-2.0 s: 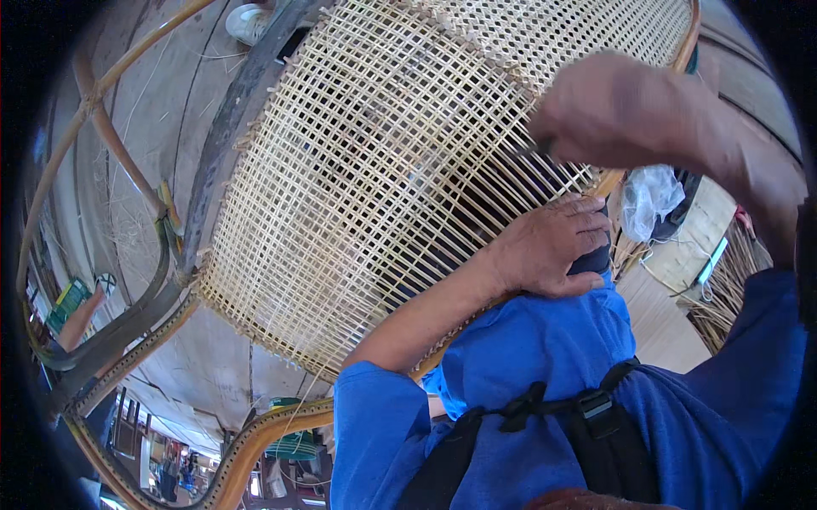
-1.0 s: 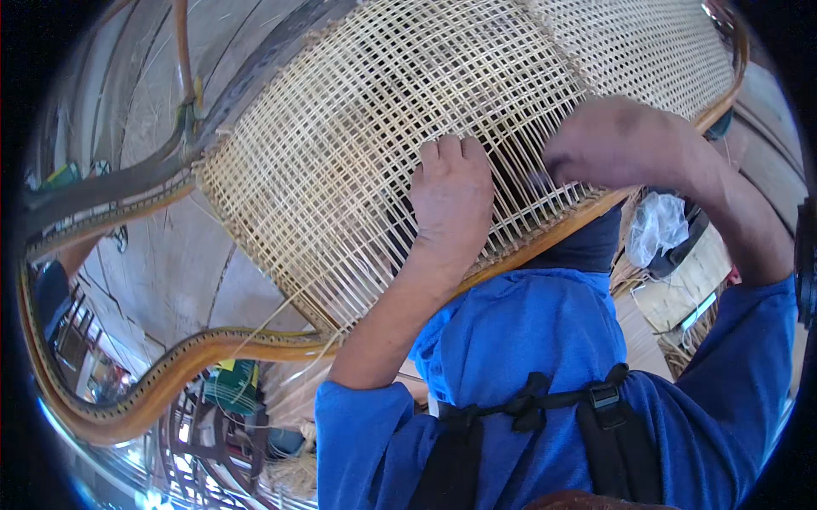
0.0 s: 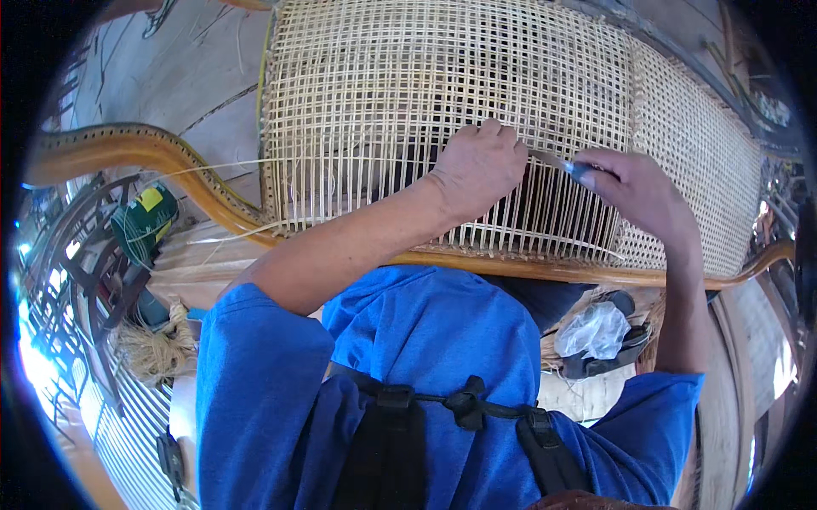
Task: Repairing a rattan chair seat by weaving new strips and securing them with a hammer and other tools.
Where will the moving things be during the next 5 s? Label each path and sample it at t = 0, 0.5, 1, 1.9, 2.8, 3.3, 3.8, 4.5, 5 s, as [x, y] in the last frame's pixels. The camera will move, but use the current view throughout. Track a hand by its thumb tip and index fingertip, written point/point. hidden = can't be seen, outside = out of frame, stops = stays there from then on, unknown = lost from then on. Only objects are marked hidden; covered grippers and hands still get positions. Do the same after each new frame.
small knife with dark wrapped handle: [573, 168] [574, 185] [583, 186] [519, 212] [529, 192] [582, 210] [524, 183] [461, 223] [419, 245]
long thin rattan strip: [268, 161] [268, 161] [268, 161] [268, 161] [268, 161] [254, 154] [265, 169] [287, 169] [284, 169]
left hand: [502, 168]/[505, 161] [504, 168]/[508, 160] [479, 229]/[488, 202] [463, 220]/[445, 168] [322, 177]/[309, 159] [294, 146]/[283, 136] [282, 198]/[263, 179] [304, 164]/[292, 165] [302, 159]/[296, 164]
right hand: [579, 199]/[575, 189] [587, 196]/[579, 187] [601, 192]/[595, 182] [544, 202]/[554, 208] [549, 192]/[552, 192] [600, 229]/[591, 209] [540, 215]/[552, 222] [484, 205]/[499, 208] [435, 198]/[457, 208]

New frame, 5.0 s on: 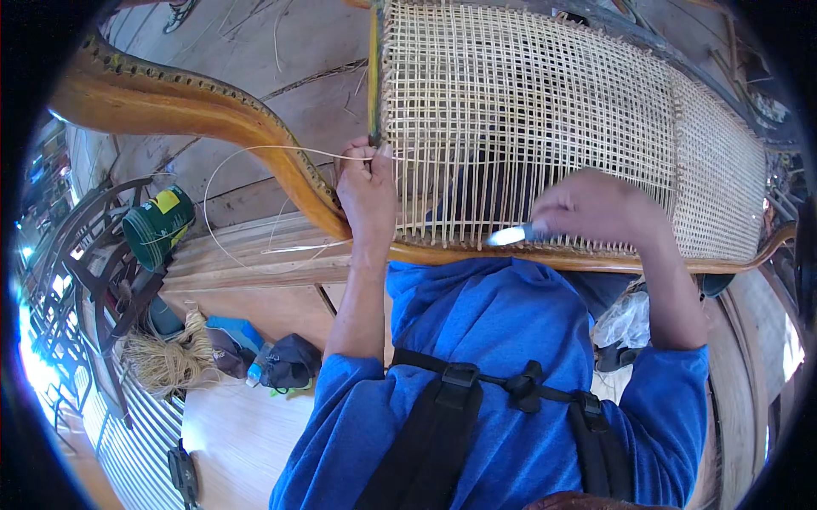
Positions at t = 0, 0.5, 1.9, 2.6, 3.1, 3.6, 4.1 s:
small knife with dark wrapped handle: [521, 233] [565, 213] [556, 178] [536, 174] [543, 170] [538, 161] [549, 172]
long thin rattan strip: [365, 158] [374, 148] [384, 146] stops
left hand: [386, 149]/[377, 155] [388, 144]/[374, 146] [449, 199]/[430, 172] [507, 151]/[474, 105] [499, 149]/[477, 105] [494, 144]/[475, 105] [508, 168]/[493, 129]
right hand: [542, 191]/[552, 201] [586, 202]/[587, 200] [563, 200]/[565, 180] [536, 198]/[543, 194] [544, 190]/[550, 191] [538, 178]/[543, 177] [546, 187]/[553, 195]

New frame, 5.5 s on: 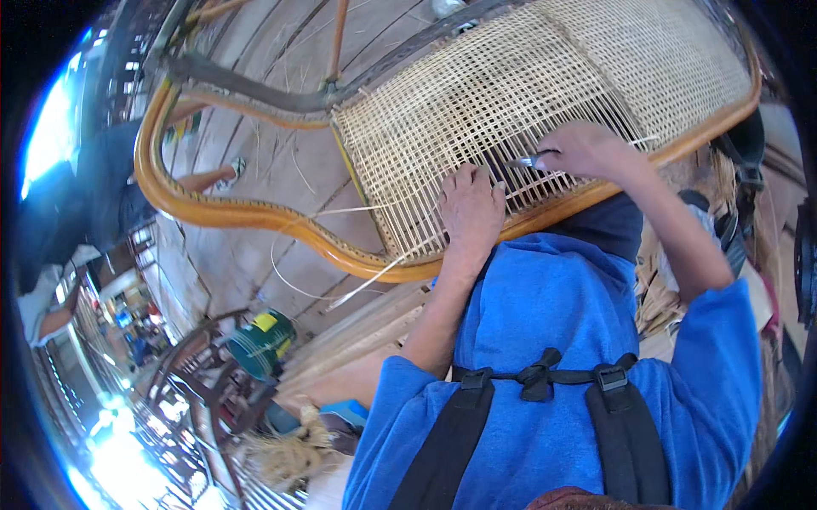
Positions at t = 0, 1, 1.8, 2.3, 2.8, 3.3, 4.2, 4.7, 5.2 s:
small knife with dark wrapped handle: [534, 162] [573, 152] [426, 129] [435, 117] [432, 121] [431, 118] [460, 104] [467, 109] [467, 108]
hammer with ribbed dark grip: hidden hidden hidden [601, 181] [566, 141] [570, 151] [582, 150] [591, 162] [595, 156]
left hand: [501, 191]/[484, 170] [584, 185]/[572, 153] [421, 109]/[412, 103] [449, 101]/[449, 110] [449, 106]/[445, 114] [451, 101]/[451, 113] [479, 87]/[477, 98] [488, 93]/[485, 104] [487, 90]/[484, 100]
right hand: [539, 163]/[548, 159] [639, 162]/[632, 158] [646, 279]/[647, 274] [600, 199]/[604, 190] [562, 154]/[551, 146] [570, 161]/[566, 152] [580, 160]/[578, 152] [586, 169]/[587, 164] [592, 165]/[589, 157]

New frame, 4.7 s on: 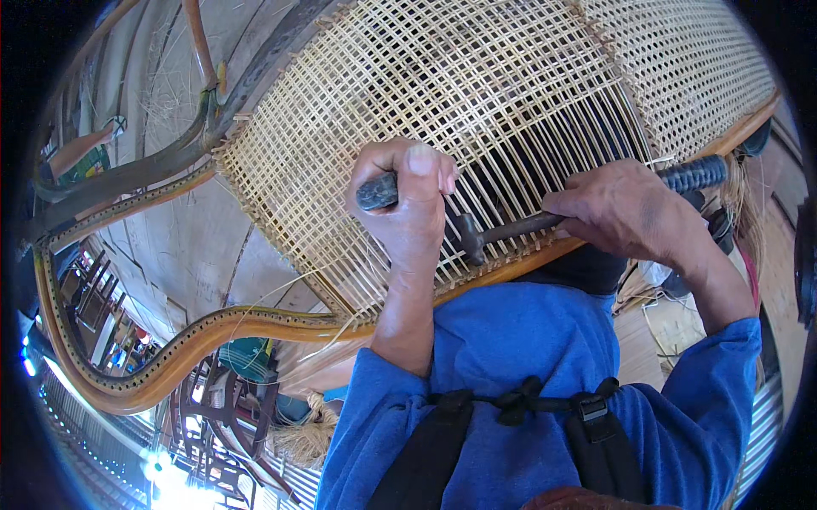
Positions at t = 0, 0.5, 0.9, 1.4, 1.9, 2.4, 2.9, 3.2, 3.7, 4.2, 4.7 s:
small knife with dark wrapped handle: [384, 191] [384, 188] [385, 177] [394, 152] [415, 161] [421, 147] [398, 151] [431, 131] [371, 173] [289, 294] [295, 343]
hammer with ribbed dark grip: [581, 210] [587, 201] [597, 196] [592, 174] [596, 177] [605, 188] [612, 190] [611, 194] [586, 200] [498, 237] [584, 267]
left hand: [416, 151]/[414, 163] [415, 143]/[412, 159] [414, 133]/[419, 152] [424, 106]/[426, 126] [445, 117]/[442, 136] [457, 103]/[455, 128] [435, 100]/[436, 123] [469, 85]/[458, 110] [402, 128]/[403, 152] [275, 271]/[283, 274] [316, 319]/[306, 320]
right hand: [572, 223]/[574, 211] [581, 216]/[578, 199] [588, 209]/[578, 187] [586, 197]/[575, 174] [588, 201]/[581, 183] [600, 210]/[586, 186] [603, 205]/[596, 185] [604, 209]/[588, 183] [590, 214]/[589, 199] [485, 257]/[486, 238] [580, 285]/[588, 270]

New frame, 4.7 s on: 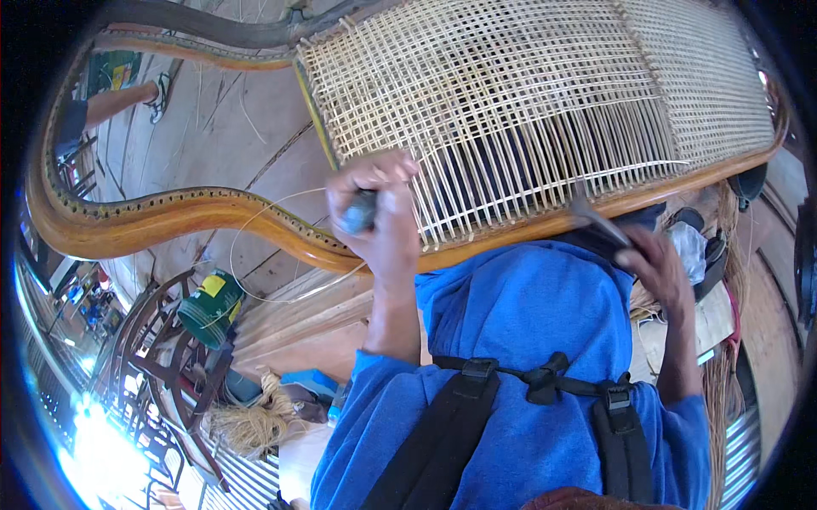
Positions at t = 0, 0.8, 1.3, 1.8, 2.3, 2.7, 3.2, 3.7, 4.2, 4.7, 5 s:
small knife with dark wrapped handle: [361, 208] [600, 243] [467, 144] [459, 218] [434, 218] [417, 167] [436, 181] [472, 191] [440, 181] [509, 182] [497, 130]
long thin rattan strip: [322, 190] [322, 190] [344, 182] [350, 183] [349, 186] [347, 187] [347, 186] [347, 183] stops
left hand: [408, 180]/[393, 181] [613, 286]/[647, 273] [360, 189]/[335, 176] [359, 175]/[352, 181] [358, 181]/[351, 187] [352, 177]/[348, 185] [351, 178]/[346, 186] [349, 178]/[345, 181] [352, 178]/[348, 183] [416, 168]/[411, 150] [427, 163]/[427, 144]
right hand: [619, 254]/[621, 246] [583, 261]/[577, 222] [493, 160]/[500, 152] [467, 194]/[467, 188] [444, 181]/[449, 180] [433, 169]/[430, 164] [454, 179]/[456, 170] [469, 139]/[484, 141] [451, 150]/[455, 151] [515, 143]/[515, 141] [521, 128]/[533, 133]

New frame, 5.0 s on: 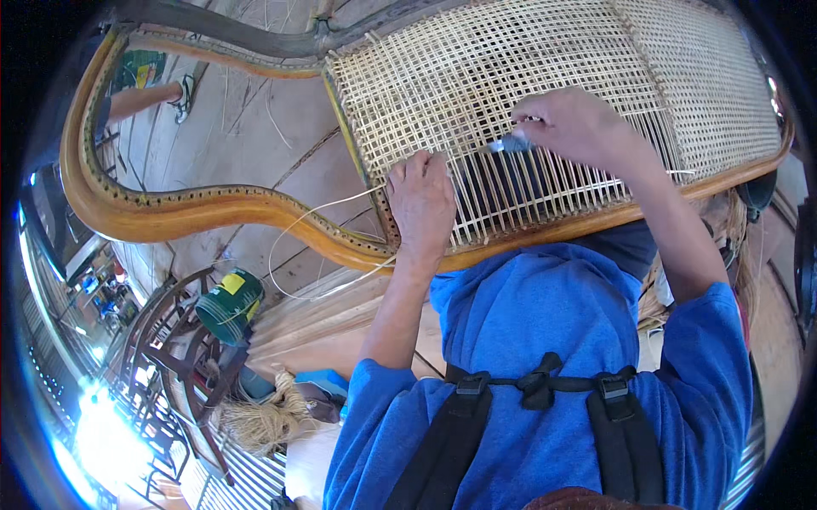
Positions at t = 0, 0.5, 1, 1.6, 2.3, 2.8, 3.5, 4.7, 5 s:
small knife with dark wrapped handle: [506, 144] [516, 157] [490, 190] [457, 153] [468, 143] [541, 132] [538, 139] [567, 136] [566, 138]
left hand: [443, 174]/[442, 157] [450, 169]/[453, 155] [441, 238]/[446, 226] [442, 235]/[443, 223] [433, 172]/[435, 162] [487, 156]/[486, 143] [484, 149]/[495, 143] [513, 148]/[515, 137] [517, 147]/[514, 139]
right hand: [527, 143]/[539, 147] [532, 154]/[530, 146] [507, 175]/[513, 173] [480, 139]/[480, 136] [485, 138]/[476, 133] [559, 131]/[554, 121] [559, 129]/[571, 132] [588, 130]/[591, 132] [589, 139]/[585, 128]

